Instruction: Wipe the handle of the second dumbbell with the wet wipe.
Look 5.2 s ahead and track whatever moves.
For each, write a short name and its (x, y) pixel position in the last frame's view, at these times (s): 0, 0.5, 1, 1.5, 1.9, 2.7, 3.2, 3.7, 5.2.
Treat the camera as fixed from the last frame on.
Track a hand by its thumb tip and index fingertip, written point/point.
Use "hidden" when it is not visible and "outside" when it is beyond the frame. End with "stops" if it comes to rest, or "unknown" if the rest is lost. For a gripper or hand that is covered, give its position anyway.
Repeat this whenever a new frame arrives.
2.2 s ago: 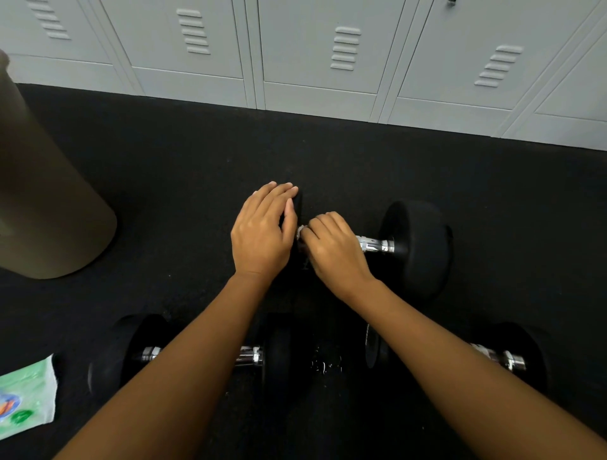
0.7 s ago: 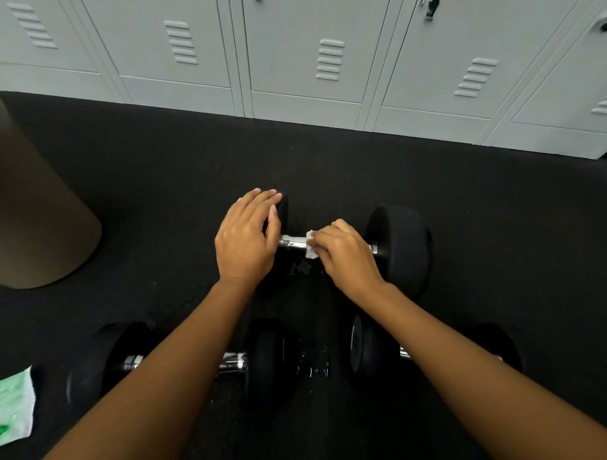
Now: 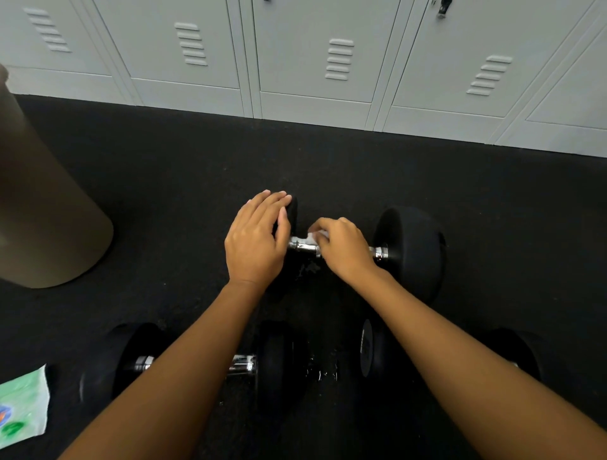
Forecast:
white wet wipe: (316, 238) (315, 246) (329, 247) (336, 250) (346, 247) (355, 245) (357, 247) (356, 252) (377, 257)
left hand: (281, 207)/(286, 195) (281, 208)/(286, 196) (312, 240)/(319, 226) (328, 252)/(339, 233) (346, 248)/(350, 244) (359, 237)/(357, 234) (355, 255)/(361, 243) (352, 261)/(356, 246) (369, 263)/(372, 259)
right hand: (316, 229)/(310, 227) (320, 248)/(317, 250) (337, 253)/(324, 233) (403, 204)/(395, 209) (410, 202)/(397, 208) (408, 202)/(395, 208) (410, 202)/(395, 210) (409, 203)/(396, 210) (406, 205)/(399, 199)

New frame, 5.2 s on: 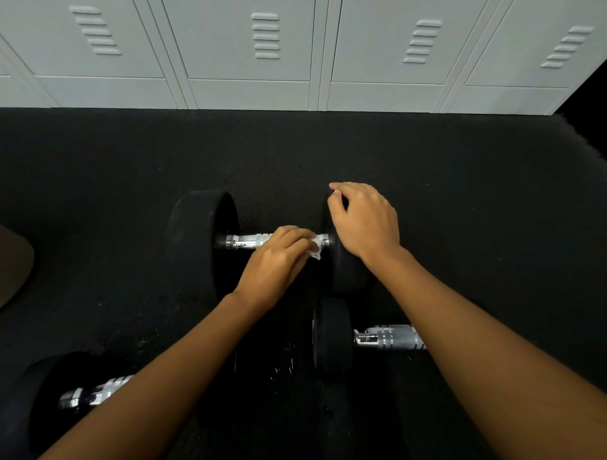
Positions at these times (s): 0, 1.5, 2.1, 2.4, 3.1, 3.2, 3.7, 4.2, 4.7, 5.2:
white wet wipe: (317, 246) (319, 233) (323, 239) (320, 249) (322, 234) (321, 233) (322, 230) (306, 229) (321, 233) (319, 250)
left hand: (309, 253)/(313, 248) (318, 231)/(320, 228) (323, 244)/(321, 244) (316, 254)/(314, 255) (321, 235)/(316, 234) (319, 227)/(316, 224) (323, 223)/(316, 223) (306, 224)/(306, 210) (320, 228)/(319, 222) (317, 255)/(321, 248)

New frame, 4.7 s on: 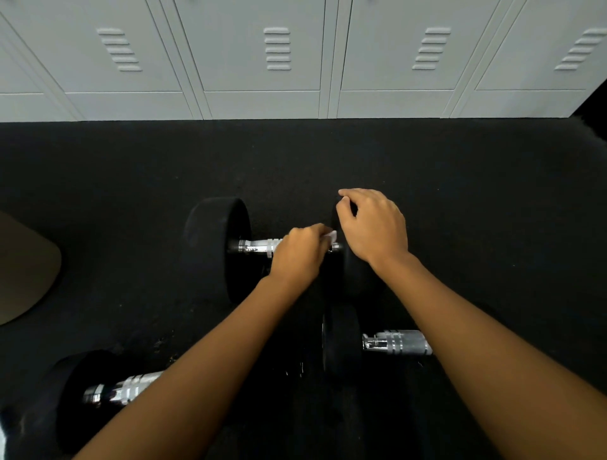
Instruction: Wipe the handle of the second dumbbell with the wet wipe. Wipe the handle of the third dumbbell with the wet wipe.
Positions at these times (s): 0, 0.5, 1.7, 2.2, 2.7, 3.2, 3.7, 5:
white wet wipe: (330, 238) (328, 255) (390, 336) (368, 345) (364, 342) (365, 340) (365, 342) (374, 344)
left hand: (329, 234)/(328, 227) (326, 259)/(331, 253) (349, 322)/(367, 306) (360, 336)/(359, 305) stops
right hand: (346, 196)/(342, 189) (345, 195)/(341, 189) (398, 338)/(394, 321) (370, 362)/(368, 327) (372, 346)/(364, 325) (367, 331)/(359, 323) (370, 341)/(359, 322) (383, 356)/(375, 333)

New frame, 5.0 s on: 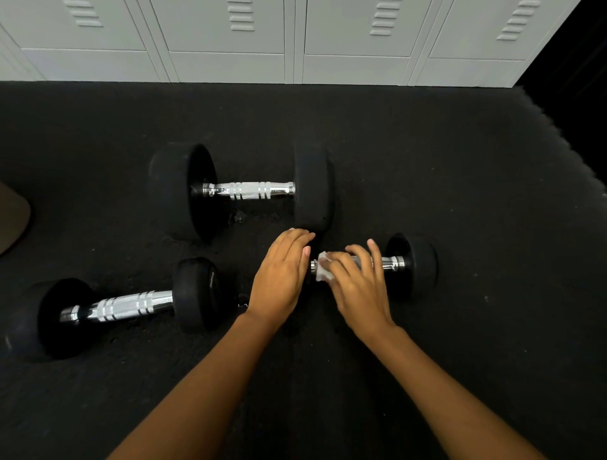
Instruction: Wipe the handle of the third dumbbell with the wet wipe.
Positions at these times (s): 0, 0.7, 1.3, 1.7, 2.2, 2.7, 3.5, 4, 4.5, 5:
white wet wipe: (323, 267) (340, 253) (338, 255) (335, 264) (335, 270) (344, 262) (337, 254) (344, 258) (345, 270) (356, 271)
left hand: (307, 248)/(312, 232) (307, 247)/(312, 232) (307, 247)/(312, 232) (308, 247)/(309, 230) (307, 247)/(309, 230) (307, 247)/(309, 231) (307, 247)/(310, 231) (307, 247)/(310, 230) (327, 266)/(331, 252) (342, 281)/(346, 266)
right hand: (331, 275)/(325, 258) (344, 246)/(338, 239) (338, 245)/(330, 245) (341, 272)/(335, 257) (341, 279)/(336, 270) (353, 268)/(346, 253) (341, 245)/(332, 247) (347, 251)/(339, 243) (351, 276)/(344, 260) (401, 223)/(397, 214)

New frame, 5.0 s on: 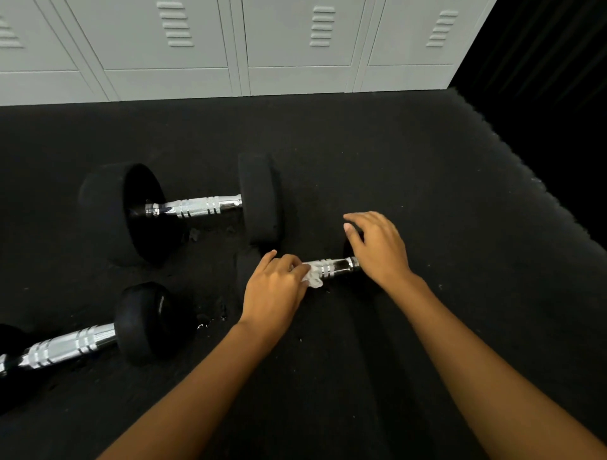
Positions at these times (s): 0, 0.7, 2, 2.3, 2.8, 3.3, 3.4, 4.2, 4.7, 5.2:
white wet wipe: (312, 276) (321, 274) (329, 277) (333, 271) (340, 272) (344, 278) (339, 280) (351, 271) (353, 277) (347, 277)
left hand: (300, 288)/(302, 272) (308, 299)/(318, 271) (326, 278)/(331, 262) (330, 266)/(333, 255) (338, 262)/(341, 254) (343, 267)/(346, 262) (339, 270)/(345, 263) (348, 257)/(352, 250) (351, 266)/(355, 258) (340, 285)/(348, 275)
right hand: (349, 224)/(345, 216) (359, 223)/(349, 230) stops

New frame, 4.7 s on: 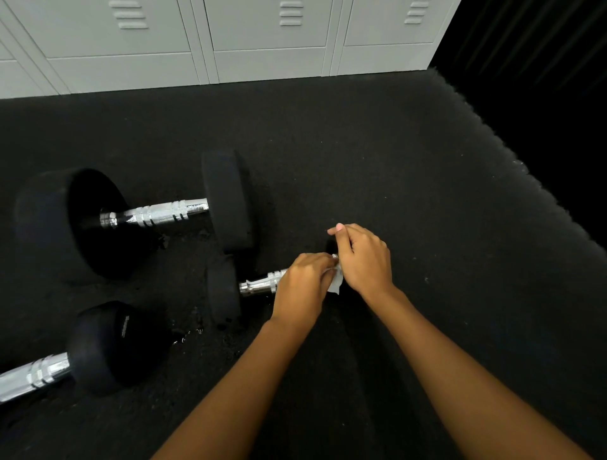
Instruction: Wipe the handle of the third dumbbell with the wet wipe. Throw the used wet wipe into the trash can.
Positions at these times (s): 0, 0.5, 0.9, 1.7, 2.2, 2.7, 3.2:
white wet wipe: (336, 279) (329, 279) (332, 274) (294, 289) (145, 225) outside hidden
left hand: (333, 267)/(338, 258) (323, 287)/(331, 277) (332, 269)/(328, 261) (301, 271)/(298, 261) (134, 229)/(129, 204) outside unknown
right hand: (341, 225)/(331, 231) (342, 224)/(331, 229) (341, 225)/(331, 230) (337, 225)/(331, 222) (153, 206)/(147, 206) outside unknown

